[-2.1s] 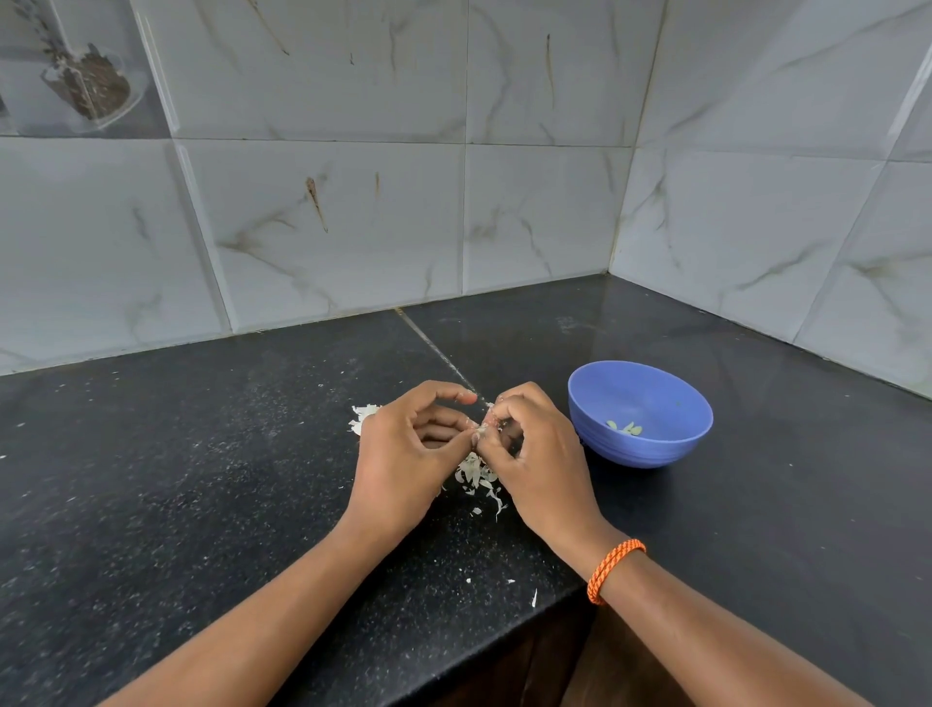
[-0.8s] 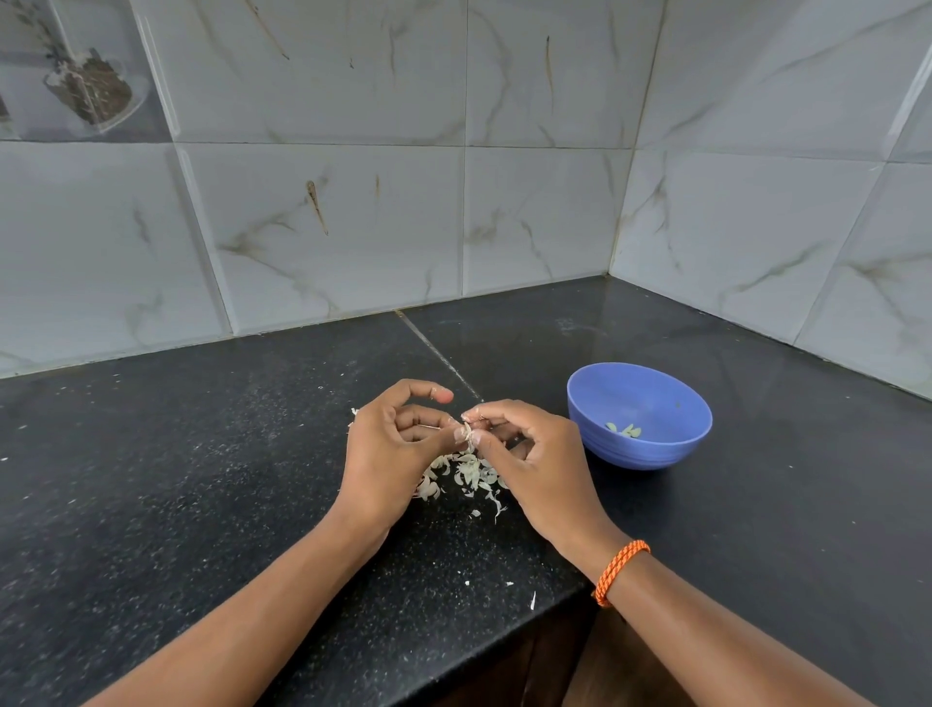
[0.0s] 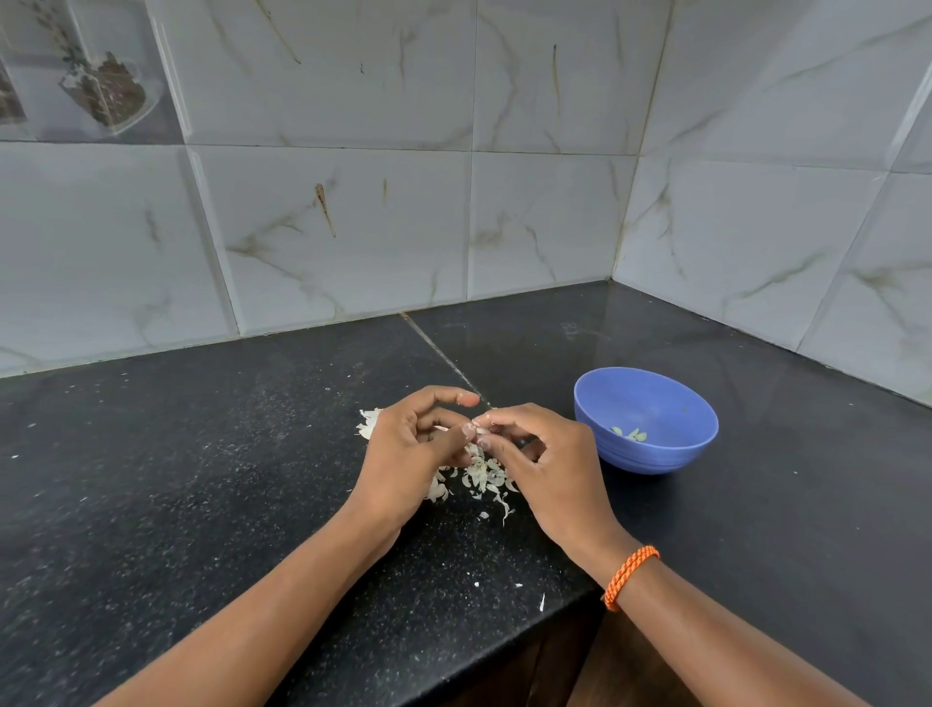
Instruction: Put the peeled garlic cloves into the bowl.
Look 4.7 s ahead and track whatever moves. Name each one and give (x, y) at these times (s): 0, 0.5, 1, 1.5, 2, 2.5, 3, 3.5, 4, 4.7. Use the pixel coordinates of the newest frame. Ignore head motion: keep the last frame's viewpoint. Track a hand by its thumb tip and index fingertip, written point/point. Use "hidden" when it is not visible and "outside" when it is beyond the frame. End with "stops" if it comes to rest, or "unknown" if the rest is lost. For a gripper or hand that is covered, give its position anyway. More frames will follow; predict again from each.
small garlic clove: (475, 430) (479, 437) (519, 428) (493, 413) (484, 432) (480, 432) (478, 432) (476, 429) (475, 425) (497, 416)
left hand: (472, 425)/(474, 401) (458, 429)/(471, 406) (452, 422)/(469, 421) (466, 424)/(476, 416) (488, 436)/(482, 434) (473, 431)/(477, 441) (470, 432)/(471, 442) (473, 429)/(475, 440) (477, 427)/(476, 439) (466, 423)/(471, 432)
right hand: (486, 439)/(481, 418) (493, 440)/(485, 432) (542, 418)/(546, 434) (499, 405)/(493, 410) (491, 431)/(491, 431) (489, 429)/(487, 428) (490, 431)/(482, 432) (490, 428)/(488, 395) (488, 423)/(490, 392) (502, 420)/(489, 407)

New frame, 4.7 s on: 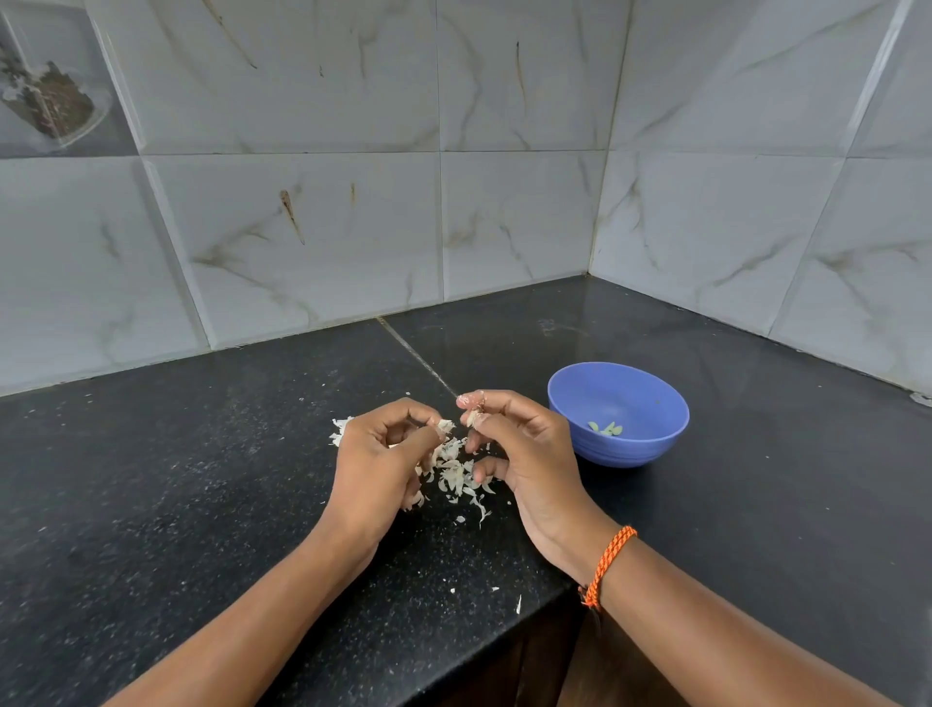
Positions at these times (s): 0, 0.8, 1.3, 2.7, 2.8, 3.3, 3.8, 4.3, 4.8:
small garlic clove: (469, 418) (463, 426) (458, 433) (442, 428) (451, 433) (474, 411) (578, 387) hidden hidden
left hand: (438, 427)/(443, 437) (430, 434)/(424, 432) (459, 437)/(445, 399) (441, 424)/(426, 399) (448, 429)/(433, 401) (436, 432)/(435, 410) (401, 412)/(419, 412) (387, 418)/(403, 398) (397, 446)/(404, 434)
right hand: (474, 422)/(460, 410) (473, 423)/(463, 399) (465, 429)/(482, 403) (478, 419)/(463, 372) (471, 430)/(460, 367) (486, 409)/(479, 354) (600, 374)/(578, 354) (473, 433)/(455, 433) (415, 445)/(415, 441)

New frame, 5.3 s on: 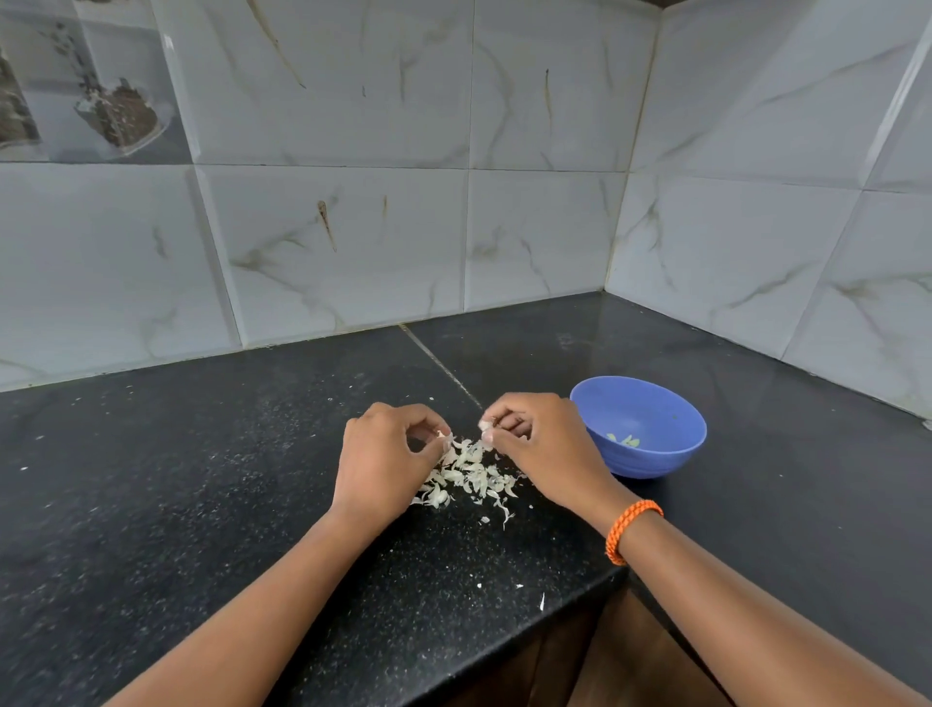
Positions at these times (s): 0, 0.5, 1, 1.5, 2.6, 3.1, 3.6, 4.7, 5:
small garlic clove: (485, 427) (498, 451) (504, 450) (486, 447) (481, 433) (485, 444) (479, 441) hidden hidden
left hand: (445, 437)/(446, 437) (459, 452)/(483, 435) (472, 438)/(478, 434) (476, 439)/(484, 434) (472, 433)/(476, 438) (479, 446)/(477, 452) (473, 442)/(472, 447) (464, 416)/(465, 428) (443, 439)/(452, 427)
right hand: (487, 432)/(484, 430) (499, 457)/(499, 451) (510, 449)/(489, 440) (496, 445)/(496, 442) (502, 444)/(487, 417) (495, 443)/(489, 400) (502, 449)/(490, 413) (538, 424)/(523, 435) (529, 402)/(521, 415)

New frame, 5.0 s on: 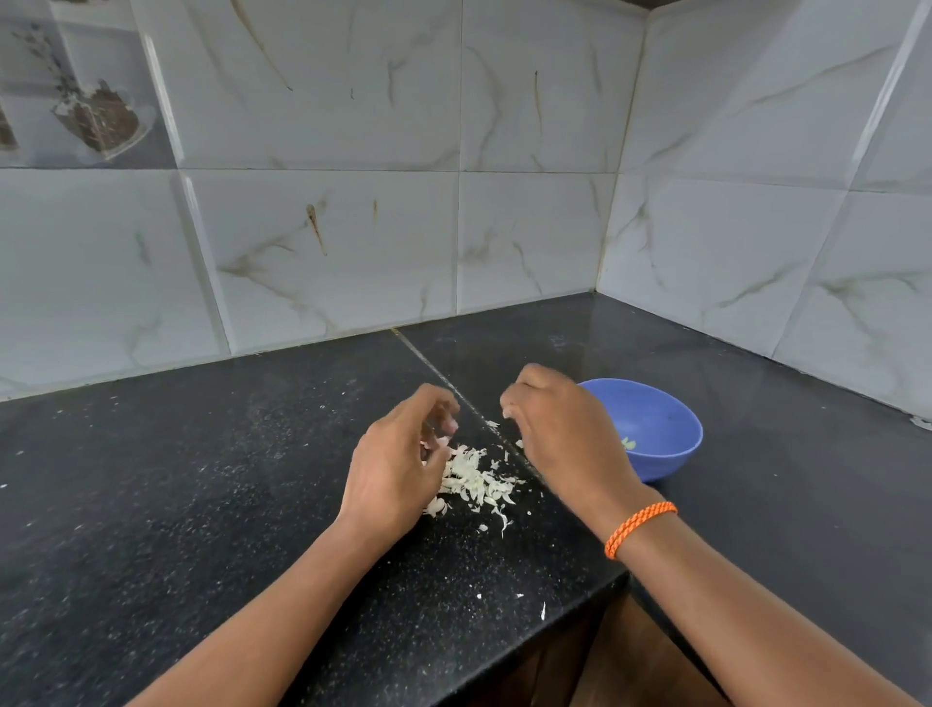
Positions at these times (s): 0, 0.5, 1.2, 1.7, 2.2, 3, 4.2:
left hand: (439, 446)/(448, 434) (487, 463)/(476, 454) (474, 449)/(468, 452) (480, 457)/(472, 459) (483, 449)/(481, 452) (481, 441)/(479, 446) (471, 442)/(475, 448)
right hand: (526, 407)/(518, 421) (492, 450)/(500, 449) (495, 443)/(488, 443) (490, 452)/(482, 452) (491, 445)/(483, 444) (492, 438)/(497, 410) (485, 450)/(477, 424)

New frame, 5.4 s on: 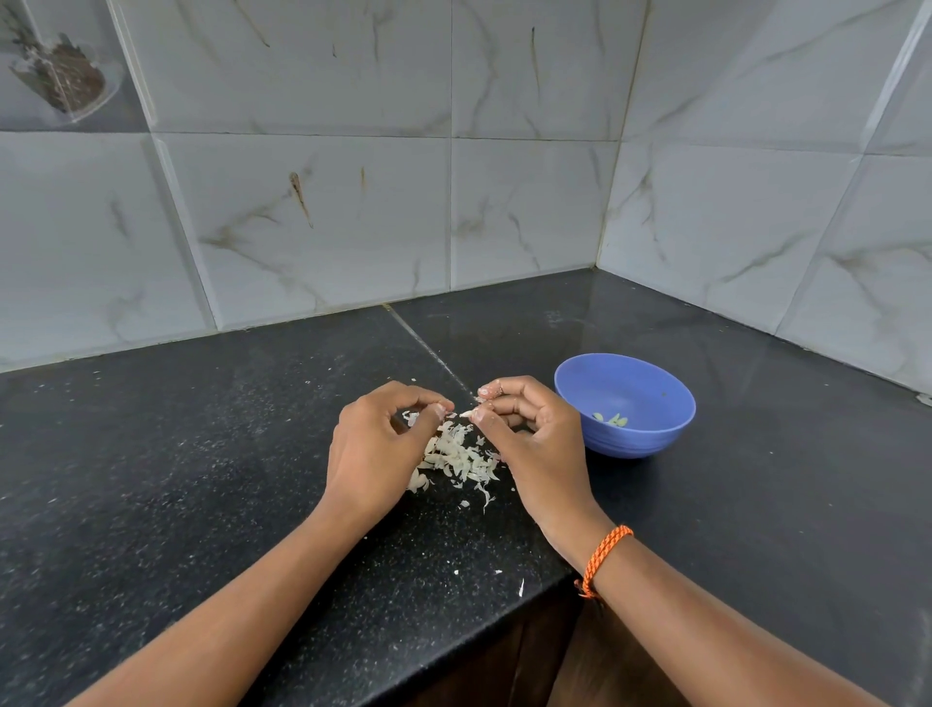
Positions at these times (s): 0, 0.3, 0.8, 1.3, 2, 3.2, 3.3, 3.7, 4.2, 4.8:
small garlic clove: (469, 414) (465, 416) (467, 417) (473, 420) (447, 391) (466, 425) (466, 423) (461, 421) stops
left hand: (440, 403)/(450, 407) (455, 421)/(452, 424) (457, 414)/(464, 418) (465, 422)/(469, 430) (445, 395)/(446, 406) (459, 424)/(459, 430) (460, 421)/(458, 428) (460, 428)/(455, 435) (455, 424)/(452, 433) (455, 422)/(452, 430)
right hand: (479, 414)/(484, 397) (480, 413)/(485, 399) (479, 417)/(480, 389) (464, 421)/(478, 396) (486, 415)/(471, 389) (475, 419)/(488, 361) (475, 416)/(495, 358) (471, 421)/(495, 359) (467, 422)/(494, 360) (461, 418)/(485, 366)

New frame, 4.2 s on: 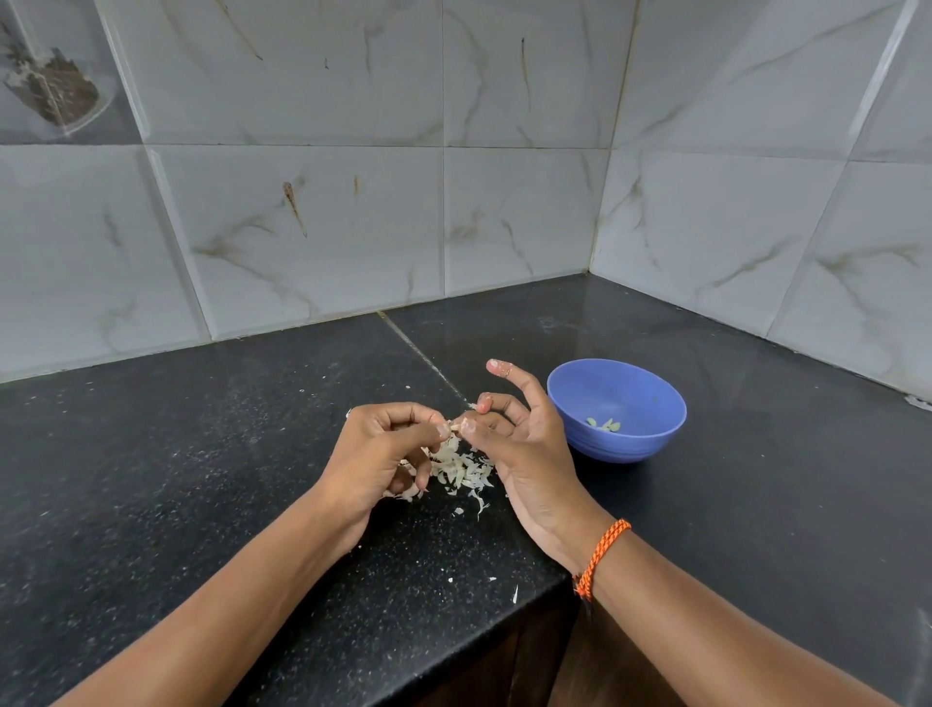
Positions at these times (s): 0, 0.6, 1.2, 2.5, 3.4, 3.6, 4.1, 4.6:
small garlic clove: (453, 426) (449, 424) (446, 429) (456, 426) (589, 391) hidden hidden hidden
left hand: (448, 432)/(445, 440) (448, 429)/(445, 437) (453, 424)/(446, 440) (422, 418)/(429, 426) (403, 414)/(417, 416) (390, 410)/(417, 411) (388, 414)/(403, 407) (384, 413)/(403, 412)
right hand: (460, 430)/(486, 367) (454, 426)/(477, 373) (452, 426)/(453, 394) (465, 432)/(454, 406) (619, 364)/(584, 338) (600, 353)/(567, 341) (421, 447)/(414, 450) (396, 446)/(401, 443)

